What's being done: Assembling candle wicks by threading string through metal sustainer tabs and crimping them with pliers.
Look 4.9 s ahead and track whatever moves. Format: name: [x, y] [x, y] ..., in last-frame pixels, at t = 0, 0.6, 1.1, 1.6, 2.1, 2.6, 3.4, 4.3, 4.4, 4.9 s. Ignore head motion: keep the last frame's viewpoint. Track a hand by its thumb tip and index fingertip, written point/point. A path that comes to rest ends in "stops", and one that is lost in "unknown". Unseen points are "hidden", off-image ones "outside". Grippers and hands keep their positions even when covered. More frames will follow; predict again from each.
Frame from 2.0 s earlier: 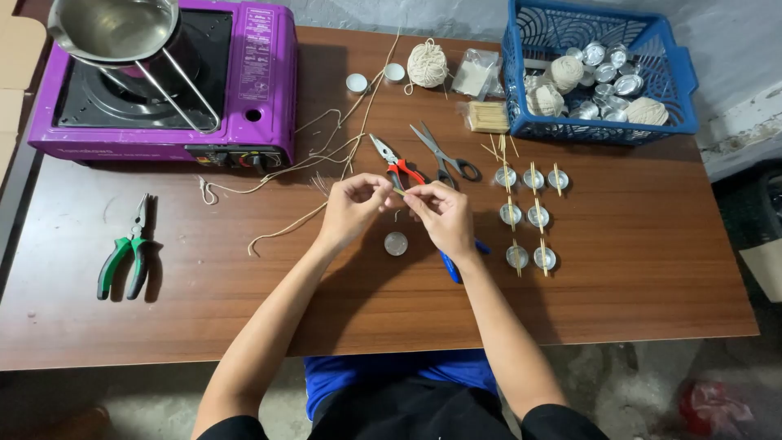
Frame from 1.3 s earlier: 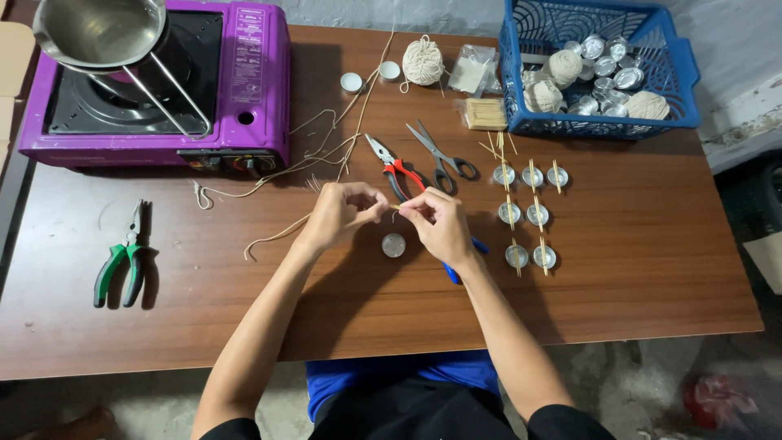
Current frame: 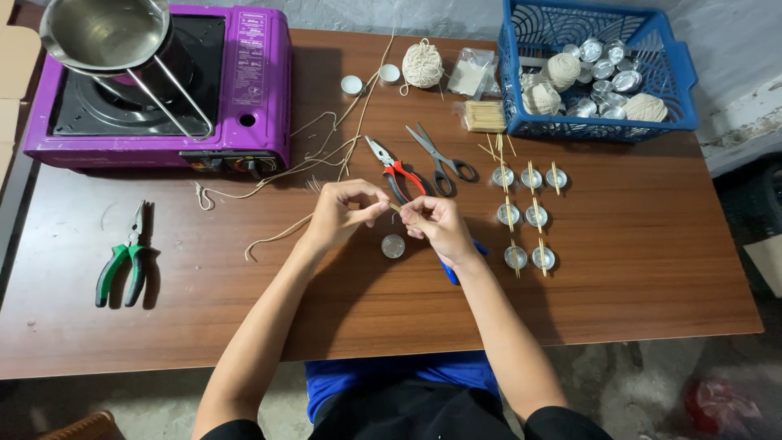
pair of thin wooden sticks holding a wick: [396, 208] [393, 212] [392, 213] [394, 204] [397, 200] [395, 200] [391, 198] [397, 182] stops
left hand: [388, 208]/[389, 204] [388, 214]/[387, 209] [388, 217]/[385, 213] [387, 207]/[390, 193] [395, 200]/[391, 192] [389, 195]/[391, 195] [381, 189]/[381, 185] [375, 181]/[376, 176] [378, 183]/[379, 180] [382, 185]/[382, 180]
right hand: [401, 210]/[399, 214] [400, 217]/[397, 221] [393, 218]/[394, 218] [398, 210]/[397, 209] [401, 205]/[402, 202] [398, 205]/[398, 205] [398, 205]/[399, 195] [422, 186]/[423, 181] stops

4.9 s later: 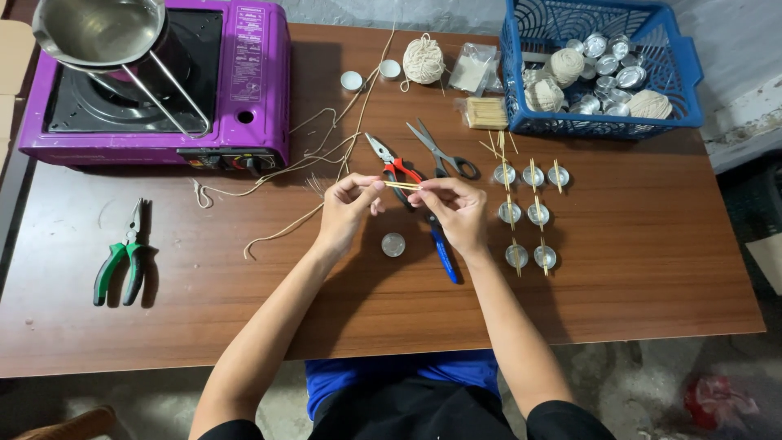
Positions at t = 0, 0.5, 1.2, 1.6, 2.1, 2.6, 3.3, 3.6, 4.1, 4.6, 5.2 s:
pair of thin wooden sticks holding a wick: [401, 185] [407, 189] [402, 190] [401, 191] [397, 191] [399, 193] [397, 193] [398, 192] [367, 179] [379, 186] [378, 188]
red and black needle-nose pliers: [392, 164] [392, 164] [392, 164] [392, 164] [392, 164] [392, 164] [392, 164] [392, 164] [392, 164] [398, 166] [418, 192]
left hand: [382, 184]/[382, 179] [391, 190]/[389, 183] [392, 191]/[392, 185] [392, 192]/[394, 188] [389, 189]/[390, 187] [393, 191]/[396, 188] [393, 192]/[393, 191] [399, 192]/[399, 190] [361, 170]/[361, 165] [381, 181]/[360, 159] [381, 184]/[361, 155]
right hand: [419, 190]/[419, 183] [409, 195]/[409, 185] [407, 188]/[405, 188] [408, 189]/[404, 191] [405, 196]/[402, 192] [405, 191]/[402, 191] [398, 194]/[397, 194] [399, 193]/[399, 189] [402, 194]/[414, 175] [398, 182]/[411, 184] [433, 200]/[441, 214]

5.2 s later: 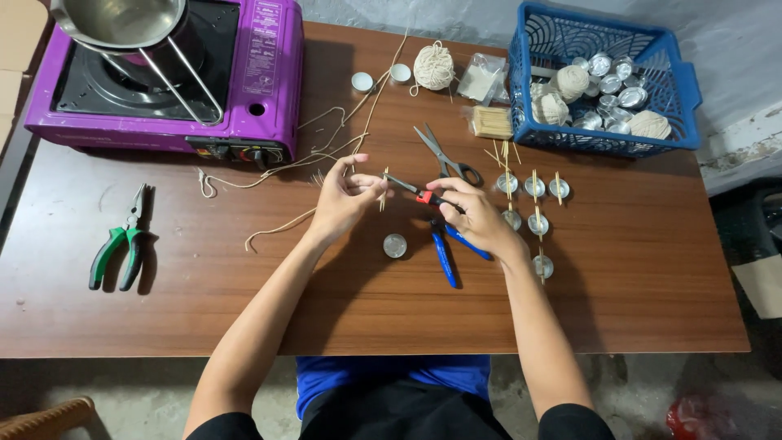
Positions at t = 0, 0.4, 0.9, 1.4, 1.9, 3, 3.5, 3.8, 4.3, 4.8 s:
pair of thin wooden sticks holding a wick: [384, 189] [384, 190] [387, 174] [384, 170] [380, 174] stops
red and black needle-nose pliers: [424, 196] [423, 193] [425, 192] [417, 194] [411, 199] stops
left hand: [387, 185]/[369, 156] [387, 188]/[371, 155] [387, 184]/[381, 172] [383, 175]/[378, 167] [386, 183]/[383, 170] [375, 177]/[370, 180] [380, 178]/[379, 178] stops
right hand: [439, 203]/[445, 218] [434, 200]/[434, 212] [433, 201]/[432, 223] [423, 209]/[417, 215] [418, 214]/[411, 217] [414, 220]/[407, 224] [417, 211]/[410, 224] [417, 212]/[409, 223] stops

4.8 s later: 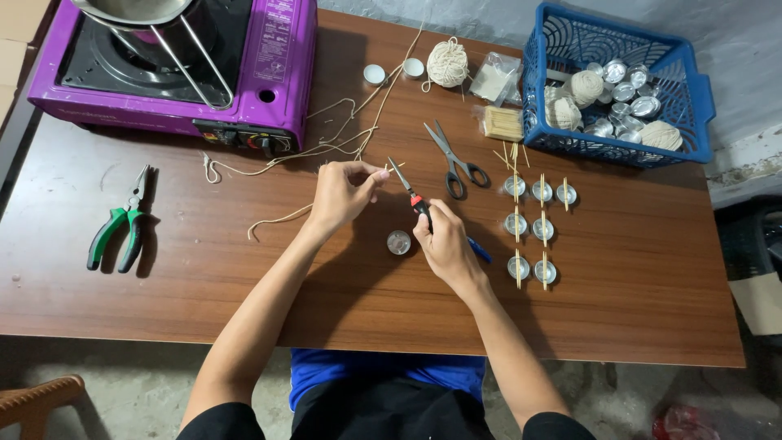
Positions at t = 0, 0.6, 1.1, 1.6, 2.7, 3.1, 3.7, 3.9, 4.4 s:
pair of thin wooden sticks holding a wick: [386, 172] [382, 167] [384, 163] [385, 163] [389, 163] [387, 162] [391, 168] [393, 169] [403, 182]
red and black needle-nose pliers: [415, 199] [414, 198] [412, 196] [411, 198] [416, 197] [416, 195] [415, 176] [406, 174] [406, 175]
left hand: [385, 174]/[386, 177] [385, 170]/[385, 167] [380, 166]/[379, 166] [382, 166]/[382, 166] [377, 172]/[380, 170] [380, 170]/[381, 168] [383, 172]/[382, 167] [383, 176]/[384, 171] [399, 190]/[400, 182]
right hand: [423, 215]/[420, 220] [424, 211]/[421, 222] [421, 207]/[412, 223] [419, 212]/[412, 220] [423, 211]/[416, 216] [423, 209]/[418, 219] [408, 197]/[424, 193] [397, 197]/[416, 190] [415, 172]/[414, 171]

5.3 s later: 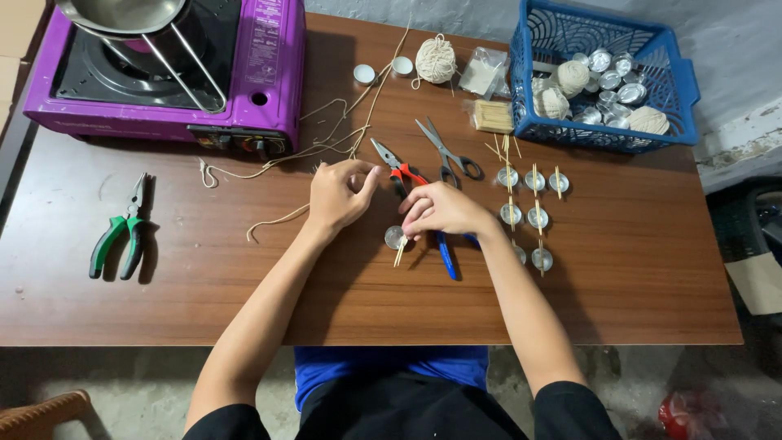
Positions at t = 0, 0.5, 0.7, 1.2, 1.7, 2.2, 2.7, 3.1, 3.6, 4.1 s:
pair of thin wooden sticks holding a wick: [401, 248] [400, 240] [402, 237] [402, 235] [403, 238] [398, 232] stops
left hand: [380, 173]/[380, 172] [381, 173]/[379, 172] [381, 174]/[379, 173] [387, 228]/[378, 203] [388, 252]/[383, 218] stops
right hand: [407, 236]/[400, 214] [405, 222]/[396, 204] [406, 219]/[394, 203] [421, 237]/[407, 205] [406, 263]/[394, 212] [401, 260]/[396, 199] [399, 263]/[395, 197] [406, 258]/[402, 196] [400, 260]/[397, 203] [405, 253]/[403, 212]

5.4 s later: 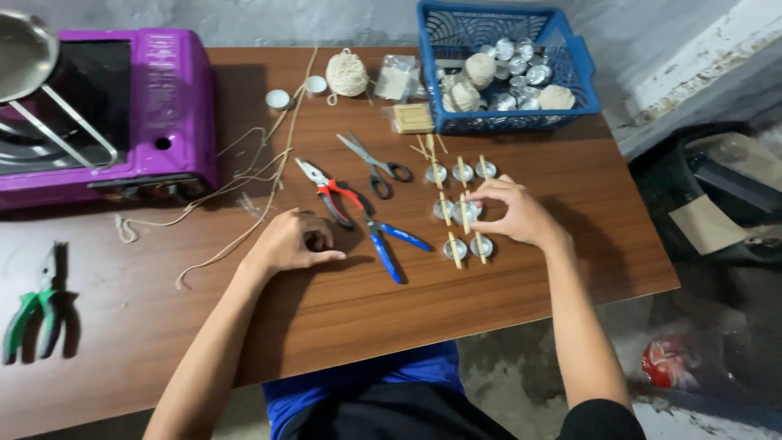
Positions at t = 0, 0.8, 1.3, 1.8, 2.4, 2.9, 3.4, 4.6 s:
pair of thin wooden sticks holding a wick: [464, 214] [497, 211] stops
small aluminium tealight cup: [464, 213] [497, 210] stops
small aluminium tealight cup: hidden hidden hidden hidden [532, 80] [537, 80] [535, 79] [316, 271]
left hand: [344, 258]/[331, 247] [347, 244]/[339, 241] [344, 245]/[335, 244] [336, 231]/[324, 239] [333, 212]/[320, 228] [335, 211]/[322, 228] [334, 213]/[327, 223] [249, 210]/[230, 193]
right hand: [470, 231]/[469, 204] [506, 227]/[501, 203] [516, 223]/[511, 196] [536, 94]/[534, 84] [524, 98]/[534, 107] [547, 72]/[532, 73] [525, 90]/[531, 70] [321, 288]/[312, 255]

